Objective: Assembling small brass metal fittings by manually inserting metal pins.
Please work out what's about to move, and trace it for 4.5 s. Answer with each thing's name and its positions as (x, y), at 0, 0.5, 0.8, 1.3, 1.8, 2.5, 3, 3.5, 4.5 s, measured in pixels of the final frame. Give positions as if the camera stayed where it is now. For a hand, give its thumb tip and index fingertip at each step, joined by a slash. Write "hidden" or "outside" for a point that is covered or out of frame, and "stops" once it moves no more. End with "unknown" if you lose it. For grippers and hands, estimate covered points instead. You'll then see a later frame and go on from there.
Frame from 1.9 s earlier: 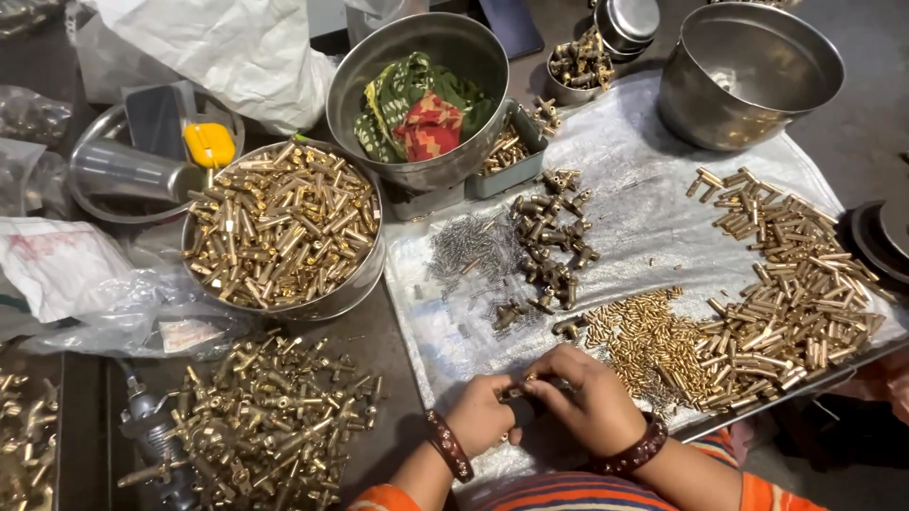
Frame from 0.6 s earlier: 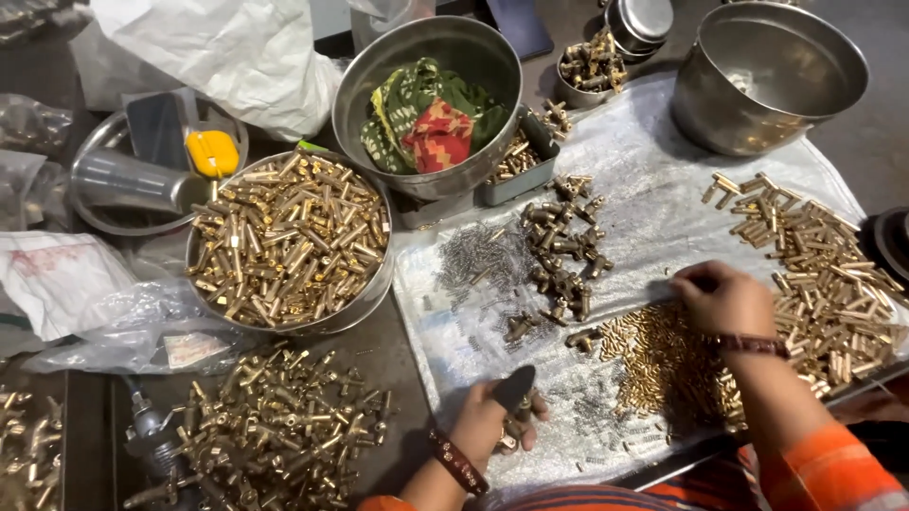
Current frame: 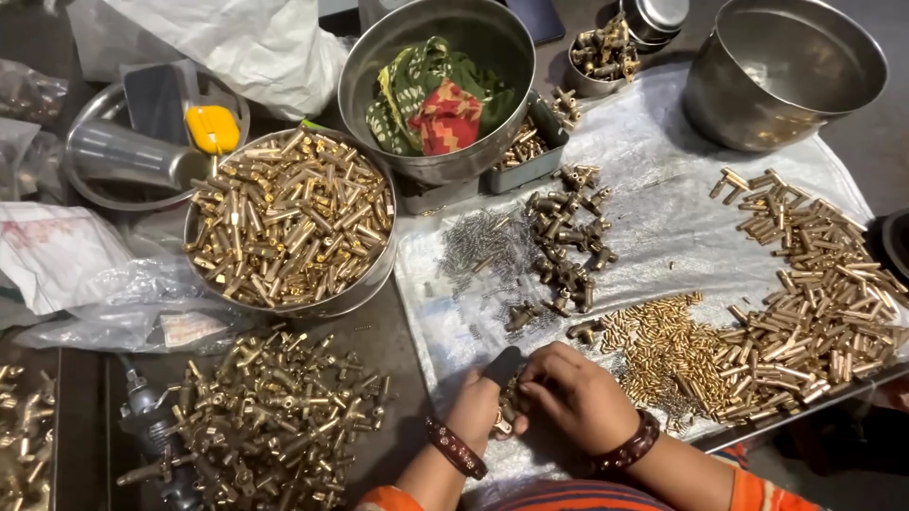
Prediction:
brass valve fitting: (510, 403) (515, 424) hidden hidden hidden hidden hidden hidden hidden
brass valve fitting: (585, 332) (585, 332) (585, 332) (587, 321) (529, 374) (546, 392) (544, 403) (532, 396) (533, 385)
left hand: (506, 360)/(522, 381) (521, 374)/(531, 393) (365, 386)/(369, 339) (341, 362)/(328, 319) (542, 389)/(555, 385) (547, 410)/(559, 392) (549, 422)/(557, 403) (533, 419)/(556, 392) (525, 414)/(548, 385)
right hand: (528, 389)/(530, 378) (538, 402)/(545, 389) (567, 379)/(569, 375) (603, 330)/(604, 305) (561, 366)/(558, 336) (585, 350)/(590, 339) (544, 357)/(552, 346) (553, 368)/(552, 354) (564, 373)/(562, 360)

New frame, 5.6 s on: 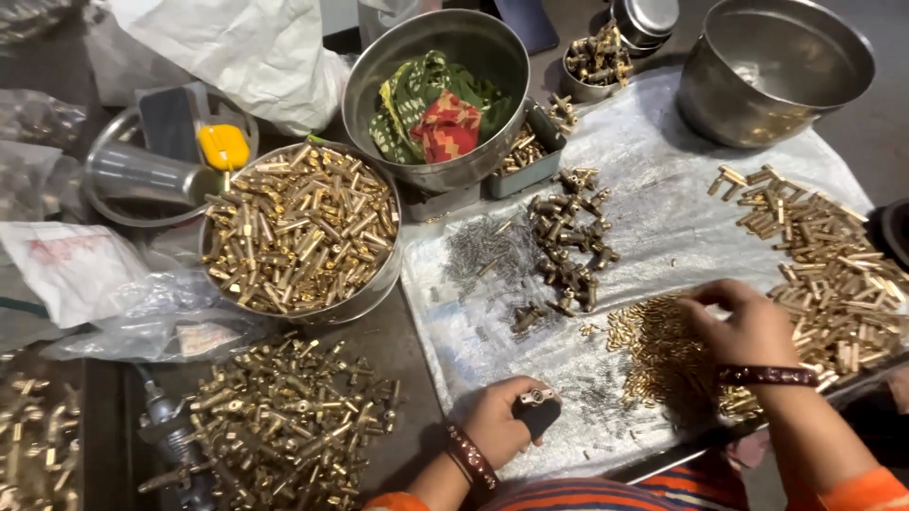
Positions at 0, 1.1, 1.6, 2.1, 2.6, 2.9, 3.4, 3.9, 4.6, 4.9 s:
brass valve fitting: (537, 397) (527, 392) (529, 409) (513, 380) (519, 380) (523, 379) (532, 386) (526, 384) stops
left hand: (538, 415)/(552, 394) (531, 408)/(544, 409) (534, 381)/(540, 406) (536, 387)/(541, 384) (524, 403)/(539, 382) stops
right hand: (680, 309)/(692, 300) (543, 397)/(544, 388) (557, 381)/(552, 372) (570, 476)/(557, 463) (653, 425)/(637, 412) (648, 431)/(639, 413) (608, 451)/(606, 431) (626, 432)/(612, 411) (663, 451)/(663, 424) (653, 414)/(659, 409)

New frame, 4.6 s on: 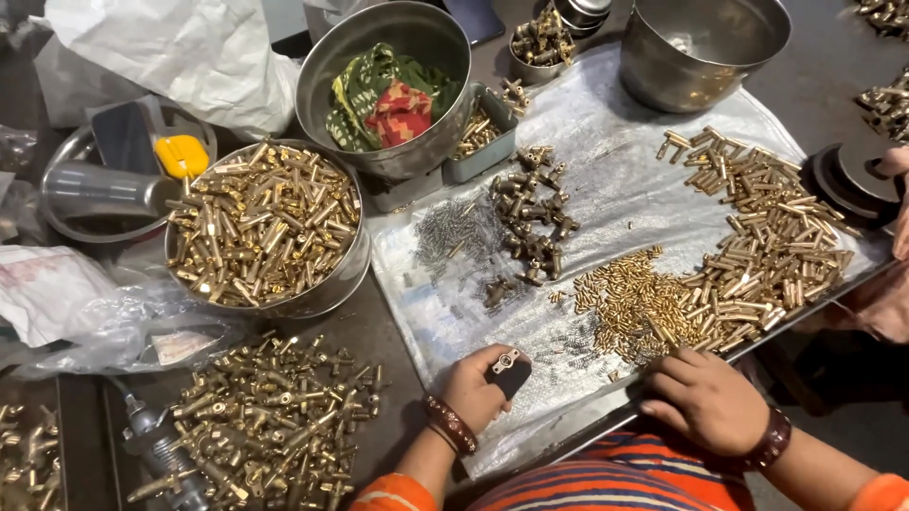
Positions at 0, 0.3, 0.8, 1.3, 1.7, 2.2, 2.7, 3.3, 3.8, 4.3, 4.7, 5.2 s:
brass valve fitting: (504, 362) (505, 363) (508, 364) (535, 379) (524, 373) (495, 345) (504, 351) (510, 357) (535, 373) (527, 394) (526, 376) (527, 379)
left hand: (506, 384)/(527, 361) (509, 383)/(527, 363) (509, 385)/(528, 362) (530, 401)/(555, 378) (525, 395)/(547, 369) (503, 372)/(515, 339) (520, 364)/(526, 346) (519, 373)/(531, 350) (539, 396)/(548, 380) (530, 365)/(540, 384) (529, 357)/(542, 382) (520, 352)/(534, 378)
right hand: (646, 410)/(644, 384) (633, 376)/(640, 371) (651, 325)/(654, 313) (619, 302)/(621, 293) (574, 313)/(576, 302) (533, 362)/(531, 334) (569, 325)/(563, 306) (621, 295)/(627, 285) (548, 354)/(536, 349) (545, 375)/(534, 361) (578, 291)/(570, 282) (573, 296)/(573, 283)

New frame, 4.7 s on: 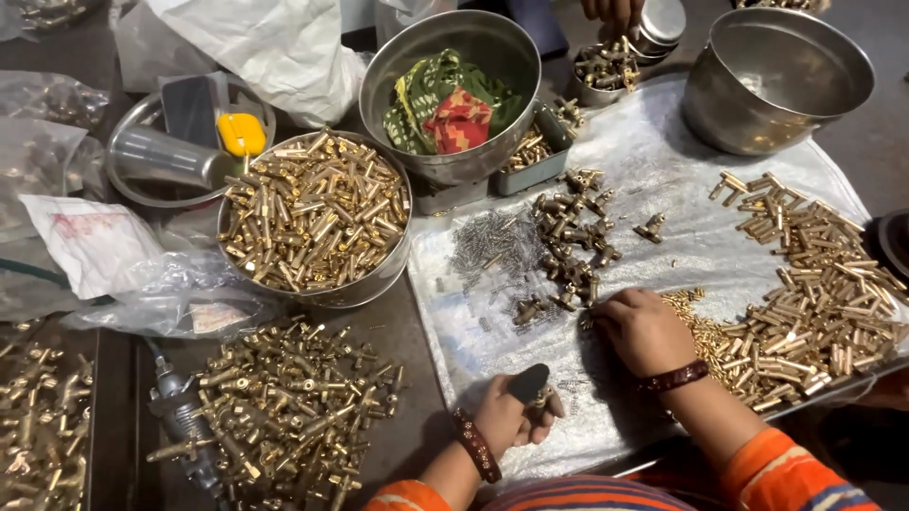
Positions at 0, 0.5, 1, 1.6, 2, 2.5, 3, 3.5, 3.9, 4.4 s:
brass valve fitting: (650, 229) (650, 229) (650, 229) (650, 229) (650, 229) (650, 229) (650, 229) (564, 331) (511, 393) (514, 408)
left hand: (545, 380)/(555, 408) (537, 373)/(548, 403) (518, 358)/(534, 384) (518, 363)/(533, 382) (524, 371)/(537, 388) (525, 376)/(538, 391) (533, 373)/(550, 407) (547, 392)/(558, 379) (547, 404)/(553, 388) (542, 420)/(558, 395)
right hand: (604, 322)/(597, 311) (598, 326)/(600, 313) (550, 388)/(546, 374) (542, 397)/(544, 384) (552, 402)/(550, 389) (551, 407)/(552, 394) (574, 377)/(571, 367) (644, 299)/(638, 280) (594, 352)/(604, 340) (598, 348)/(603, 335)

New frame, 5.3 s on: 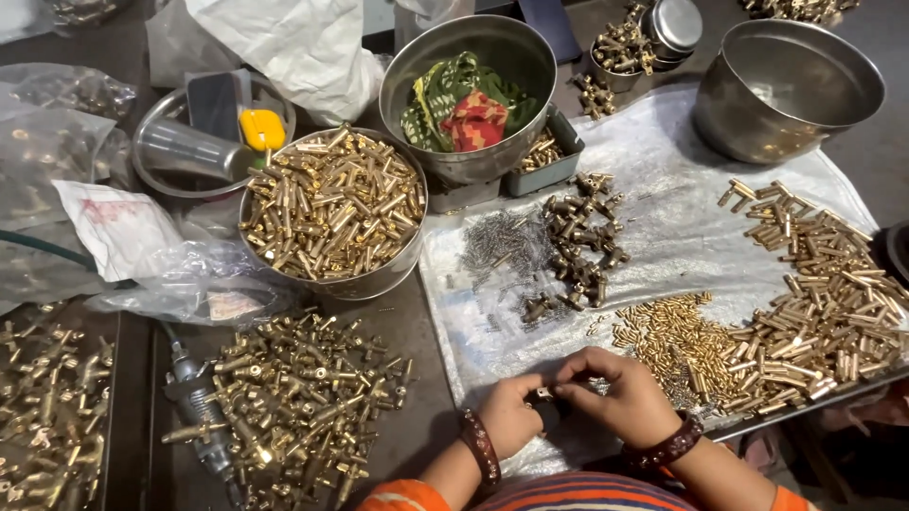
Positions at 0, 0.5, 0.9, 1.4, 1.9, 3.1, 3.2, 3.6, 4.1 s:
brass valve fitting: (541, 393) (546, 392) (545, 388) (545, 391) (536, 411) (525, 406) (529, 403) (517, 398) (528, 405)
left hand: (550, 413)/(565, 389) (561, 409)/(575, 395) (557, 407)/(573, 396) (542, 418)/(565, 395) (537, 375)/(551, 397) (532, 365)/(543, 404) (532, 365)/(545, 403) (514, 353)/(536, 390) (523, 371)/(532, 381)
right hand: (563, 393)/(562, 382) (772, 325)/(776, 312) (631, 350)/(626, 337) (564, 379)/(562, 382) (558, 388)/(561, 378) (592, 336)/(594, 327) (588, 338)/(595, 328) (552, 380)/(552, 368) (549, 398)/(551, 386)

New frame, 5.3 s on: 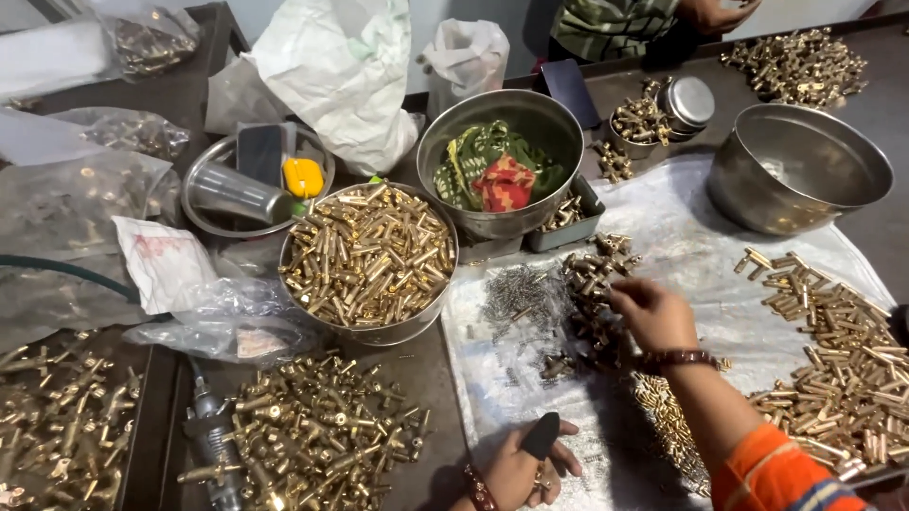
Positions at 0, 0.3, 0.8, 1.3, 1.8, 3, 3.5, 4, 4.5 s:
brass valve fitting: hidden (617, 353) (607, 393) (543, 431) (551, 457) (543, 454) (545, 452) (535, 455) (525, 479)
left hand: (550, 424)/(574, 432) (567, 451)/(577, 444) (567, 460)/(567, 421) (558, 458)/(558, 416) (566, 473)/(569, 411) (546, 479)/(563, 460) (549, 473)/(561, 465) (538, 481)/(554, 462) (542, 454)/(541, 467)
right hand: (614, 296)/(616, 284) (621, 366)/(626, 336) (611, 388)/(614, 371) (586, 440)/(583, 428) (572, 449)/(571, 437) (777, 361)/(772, 352) (584, 429)/(581, 425) (547, 446)/(557, 439) (544, 457)/(544, 443)

